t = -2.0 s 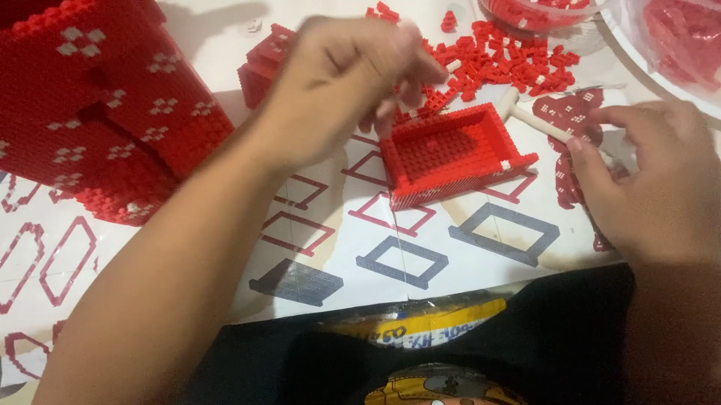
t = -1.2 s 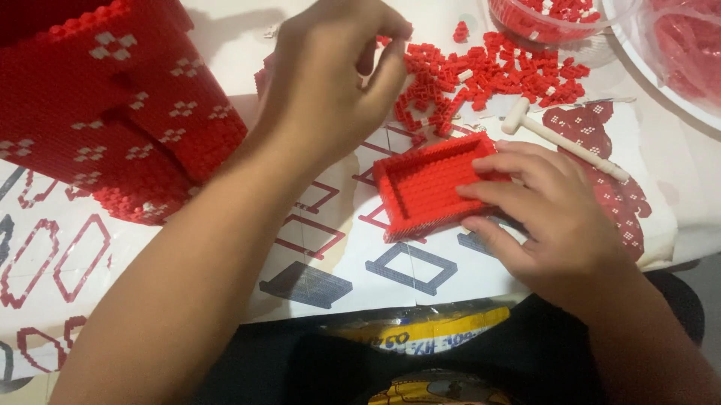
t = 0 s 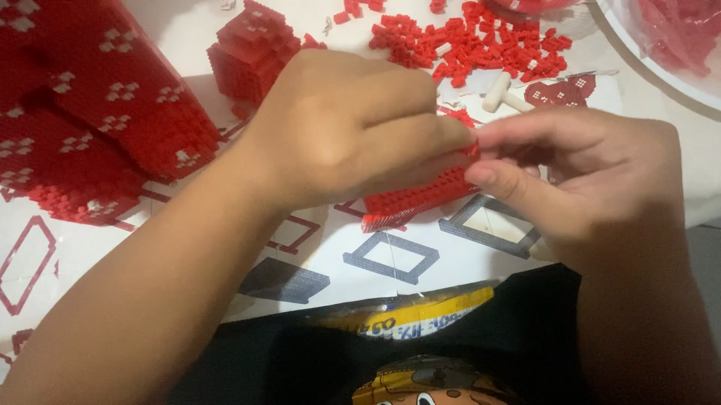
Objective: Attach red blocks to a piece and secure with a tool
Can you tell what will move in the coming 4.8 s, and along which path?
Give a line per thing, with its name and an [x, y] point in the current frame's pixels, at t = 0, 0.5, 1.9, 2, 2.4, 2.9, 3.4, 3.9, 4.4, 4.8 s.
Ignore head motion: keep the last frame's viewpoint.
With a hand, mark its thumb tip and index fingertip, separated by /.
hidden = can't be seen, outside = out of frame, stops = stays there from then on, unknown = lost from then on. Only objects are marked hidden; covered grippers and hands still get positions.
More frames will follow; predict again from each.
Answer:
red rectangular block tray: [426, 186] [428, 187] [420, 164] [419, 162] [417, 160] [417, 163] [417, 164] [415, 165] [415, 166] [420, 170]
left hand: [461, 147]/[468, 125] [472, 143]/[459, 131] [416, 223]/[424, 194] [415, 220]/[425, 191] [417, 224]/[421, 197] [413, 231]/[420, 197] [413, 232]/[416, 194] [412, 235]/[415, 199] [408, 237]/[415, 200] [406, 240]/[411, 205]
right hand: [473, 168]/[481, 141] [474, 165]/[481, 145] [439, 184]/[447, 170] [440, 185]/[447, 173] [439, 193]/[451, 173] [445, 194]/[454, 182] [443, 190]/[452, 180] [448, 172]/[440, 191] [467, 198]/[441, 196] [515, 173]/[519, 134]

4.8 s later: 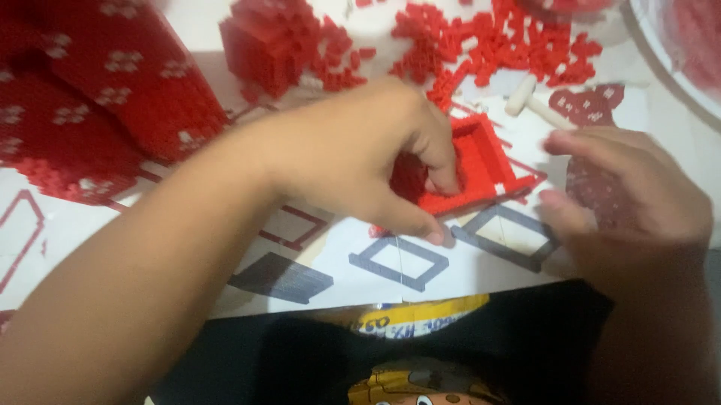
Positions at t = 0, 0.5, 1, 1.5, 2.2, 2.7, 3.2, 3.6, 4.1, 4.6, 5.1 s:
red rectangular block tray: [453, 169] [446, 175] [446, 175] [447, 175] [450, 173] [458, 170] [461, 170] [455, 148] [446, 150] [447, 148] [438, 150]
small white mallet: [552, 117] [562, 134] [579, 143] [646, 150] [705, 184] outside outside [590, 137] [542, 137] [532, 121] [532, 121]
left hand: [436, 242]/[443, 205] [441, 229]/[453, 186] [434, 231]/[476, 174] [436, 233]/[473, 171] [438, 229]/[475, 168] [442, 233]/[459, 203] [440, 233]/[411, 210] [438, 203]/[414, 185] [443, 202]/[416, 175] [458, 192]/[417, 178] [475, 74]/[439, 96]
right hand: [549, 180]/[559, 139] [595, 169]/[609, 154] [607, 189]/[581, 205] [627, 208]/[628, 211] [657, 241]/[656, 243] outside/[680, 272] [650, 248]/[644, 248] [619, 162]/[589, 172] [559, 151]/[566, 116] [485, 185]/[474, 167] [487, 189]/[483, 158]

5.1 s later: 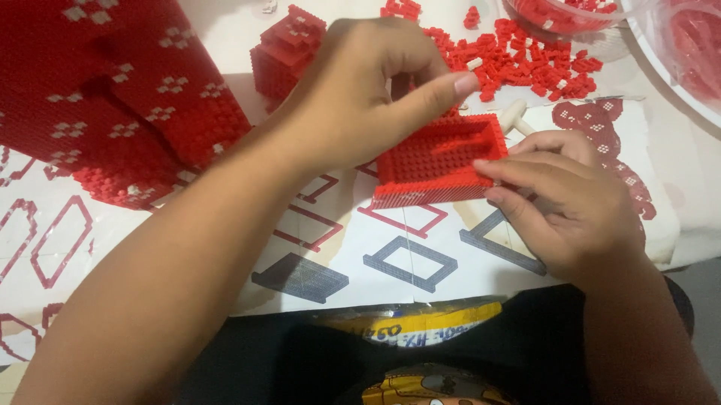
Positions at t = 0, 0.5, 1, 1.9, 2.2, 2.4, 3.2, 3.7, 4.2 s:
red rectangular block tray: [439, 158] [423, 170] [423, 170] [431, 169] stops
small white mallet: [526, 128] [526, 128] [526, 128] [526, 128] [526, 128] [526, 128] [526, 128] [526, 128] [543, 153]
left hand: [469, 88]/[438, 108] [405, 13]/[412, 58] outside/[391, 16] [431, 203]/[423, 214] [429, 204]/[424, 211] [431, 205]/[424, 210] [428, 203]/[422, 210] [428, 207]/[428, 208] [432, 195]/[413, 202]
right hand: [488, 194]/[483, 166] [509, 103]/[502, 65] [431, 92]/[431, 90] [448, 207]/[464, 202] [458, 209]/[464, 198] [459, 207]/[470, 195] [467, 200]/[469, 205] [458, 214]/[467, 209] [560, 193]/[567, 154]

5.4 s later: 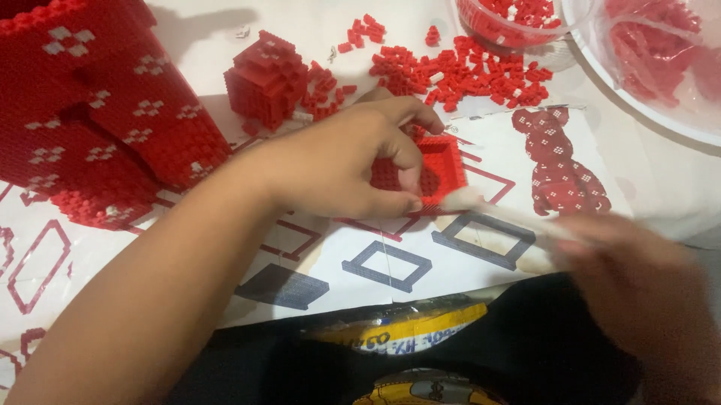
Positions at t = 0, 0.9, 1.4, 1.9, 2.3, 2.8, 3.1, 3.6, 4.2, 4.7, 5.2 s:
red rectangular block tray: [410, 174] [414, 176] [416, 175] [412, 174] [410, 166] [408, 166] [410, 165] [395, 174] stops
small white mallet: [513, 218] [634, 164] [648, 179] [506, 209] [517, 153] [511, 151] [504, 142] [474, 133] stops
small red block cluster with a white brick: hidden hidden hidden hidden hidden hidden hidden [379, 108] [379, 108] [381, 100] [398, 11]
left hand: [415, 207]/[394, 212] [414, 206]/[397, 209] [413, 203]/[401, 207] [413, 202]/[401, 204] [409, 190]/[411, 181] [405, 187]/[419, 159] [410, 188]/[411, 171] [369, 58]/[379, 49] outside [314, 4]/outside outside
right hand: [570, 247]/[564, 227] [604, 235]/[583, 232] [650, 226]/[626, 231] [546, 243]/[536, 224] [554, 175]/[538, 170] [539, 170]/[537, 144] [532, 166]/[528, 136] [476, 104]/[467, 80] [371, 98]/[346, 91] [398, 104]/[367, 106] [402, 25]/outside

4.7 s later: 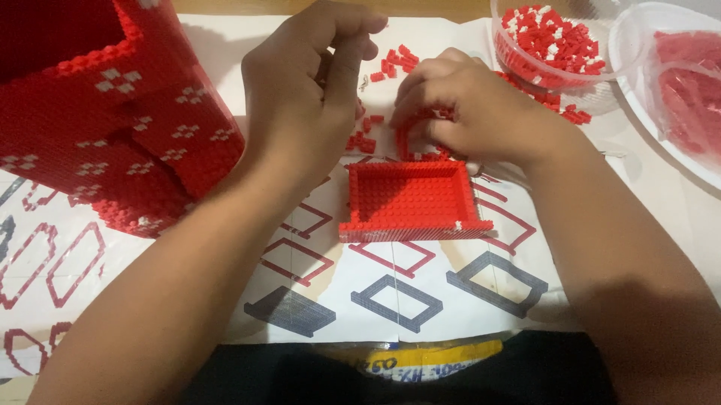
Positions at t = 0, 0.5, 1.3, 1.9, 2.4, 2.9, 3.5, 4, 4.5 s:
small red block cluster with a white brick: [410, 129] [432, 52] [482, 20] [435, 67] [409, 45] [439, 110] [378, 15] [426, 97] [419, 100]
left hand: [354, 42]/[376, 25] [337, 13]/[356, 15] [391, 64]/[400, 50] [404, 82]/[412, 70] [376, 67]/[383, 62] [402, 126]/[403, 119] [337, 43]/[347, 40] [399, 110]/[403, 103] [398, 108]/[404, 109]
right hand: [427, 131]/[396, 131] [437, 59]/[444, 31] [499, 15]/[506, 1] [436, 76]/[432, 59] outside/[532, 10] [468, 93]/[464, 105] [441, 137]/[442, 135] [464, 49]/[448, 72] [429, 128]/[424, 109]

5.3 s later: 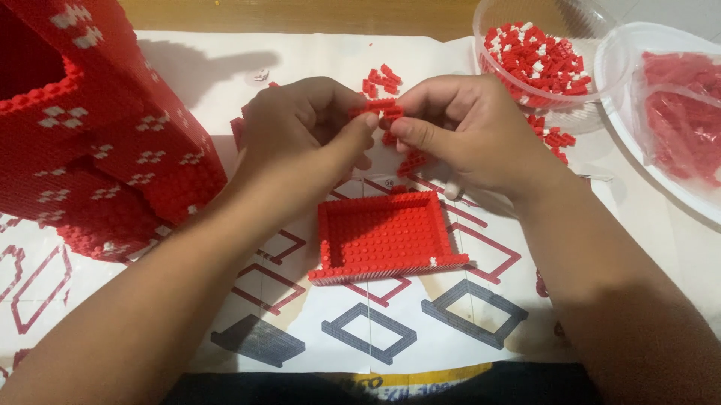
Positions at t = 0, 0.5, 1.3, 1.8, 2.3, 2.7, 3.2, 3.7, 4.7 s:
small red block cluster with a white brick: [379, 110] [376, 115] [382, 103] [393, 81] [391, 87] [390, 92] [394, 87] [360, 48] [392, 95]
left hand: [373, 118]/[372, 123] [384, 123]/[383, 123] [394, 113]/[391, 96] [391, 105]/[388, 106] [385, 116]/[384, 116] [382, 121]/[381, 105] [389, 119]/[380, 121] [358, 84]/[357, 69] [386, 114]/[385, 116]
right hand: [392, 126]/[385, 124] [387, 133]/[388, 139] [394, 117]/[393, 114] [413, 107]/[406, 119] [388, 139]/[386, 144] [389, 136]/[397, 156] [398, 131]/[397, 149] [399, 147]/[409, 169] [387, 144]/[399, 162]

